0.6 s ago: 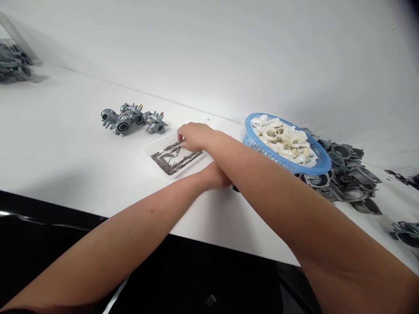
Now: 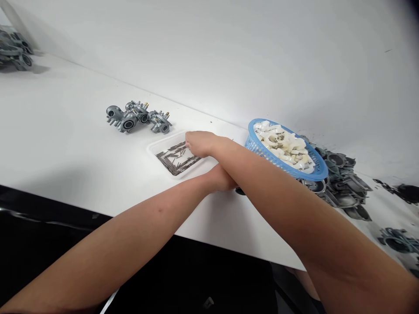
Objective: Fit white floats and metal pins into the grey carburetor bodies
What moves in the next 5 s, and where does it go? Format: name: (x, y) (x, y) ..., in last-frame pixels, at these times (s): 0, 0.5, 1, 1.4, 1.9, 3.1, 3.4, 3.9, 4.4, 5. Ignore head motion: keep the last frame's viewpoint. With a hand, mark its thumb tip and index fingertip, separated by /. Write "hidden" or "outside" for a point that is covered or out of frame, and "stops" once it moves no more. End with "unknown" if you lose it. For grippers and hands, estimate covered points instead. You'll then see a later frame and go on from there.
thin metal pin: hidden (264, 142) (264, 170) (266, 175) (262, 183) stops
right hand: (190, 150)/(190, 149) (268, 142)/(267, 148) (266, 171)/(271, 162) (267, 177)/(271, 176) (263, 185)/(268, 186) (261, 182)/(265, 173) (262, 183)/(267, 174) (263, 182)/(268, 176) (264, 180)/(266, 181) (262, 181)/(263, 179)

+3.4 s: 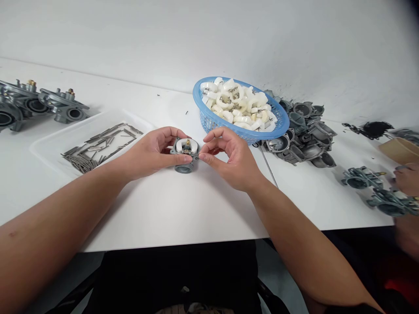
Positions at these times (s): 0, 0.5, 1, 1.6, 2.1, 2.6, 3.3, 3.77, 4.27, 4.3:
right hand: (201, 156)/(206, 143) (202, 155)/(206, 145) (201, 151)/(204, 152) (198, 154)/(201, 150) (196, 155)/(200, 152) (197, 157)/(200, 154) (196, 157)/(198, 152) (198, 157)/(202, 148) (198, 155)/(200, 152) (198, 155)/(200, 151)

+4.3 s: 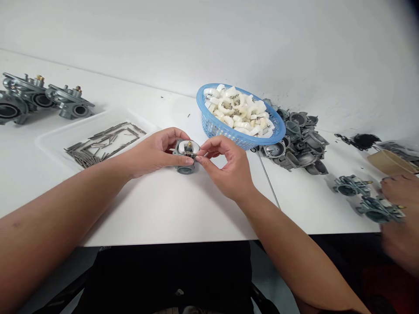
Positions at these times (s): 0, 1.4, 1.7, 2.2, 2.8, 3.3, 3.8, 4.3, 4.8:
right hand: (200, 156)/(202, 153) (200, 156)/(201, 158) (199, 156)/(200, 157) (202, 155)/(206, 153) (201, 153)/(201, 156) (202, 153)/(206, 151) (201, 153)/(205, 147) (185, 175)/(192, 143) (182, 176)/(197, 139)

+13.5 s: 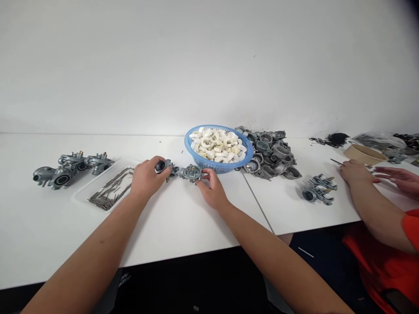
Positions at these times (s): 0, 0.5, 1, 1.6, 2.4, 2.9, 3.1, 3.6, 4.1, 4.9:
grey carburetor body: (192, 174) (192, 174) (195, 173) (198, 179) stops
grey carburetor body: (166, 168) (170, 174) (173, 175) (178, 171) (176, 171) (173, 171) (175, 171) (176, 176) (171, 170) (170, 171)
left hand: (170, 167)/(164, 165) (166, 163)/(162, 174) (166, 168)/(165, 182) (163, 179)/(165, 174) (177, 179)/(172, 172) (171, 174)/(169, 171) (171, 177)/(170, 172) (171, 183)/(173, 176) (170, 178)/(167, 171) (193, 189)/(200, 174)
right hand: (197, 180)/(200, 172) (196, 181)/(200, 173) (195, 184)/(201, 168) (205, 184)/(201, 173) (203, 184)/(204, 171) (206, 183)/(209, 170) (205, 182)/(209, 170) (205, 182)/(208, 170) (208, 180)/(211, 174) (224, 155)/(226, 151)

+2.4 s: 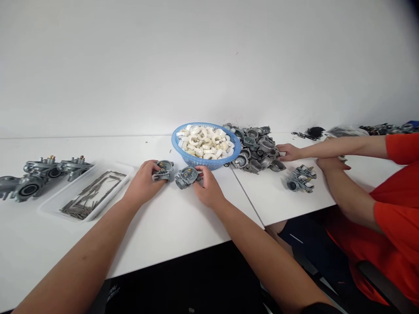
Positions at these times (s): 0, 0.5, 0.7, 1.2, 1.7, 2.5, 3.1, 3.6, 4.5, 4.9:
white plastic float: hidden hidden hidden hidden hidden (218, 148) (223, 149) (200, 156) (179, 170) (178, 168)
left hand: (166, 179)/(159, 173) (159, 174)/(156, 172) (159, 178)/(158, 173) (159, 184)/(160, 176) (158, 178)/(154, 172) (182, 188)/(189, 172) (184, 186)/(186, 176) (188, 188)/(185, 177) (173, 172)/(176, 166) (174, 171)/(175, 163)
right hand: (193, 182)/(194, 169) (195, 181)/(198, 168) (195, 180)/(198, 167) (195, 180)/(197, 168) (197, 178)/(200, 171) (212, 151)/(215, 148) (224, 148)/(223, 140) (200, 152)/(201, 145) (181, 172)/(180, 171) (184, 168)/(182, 169)

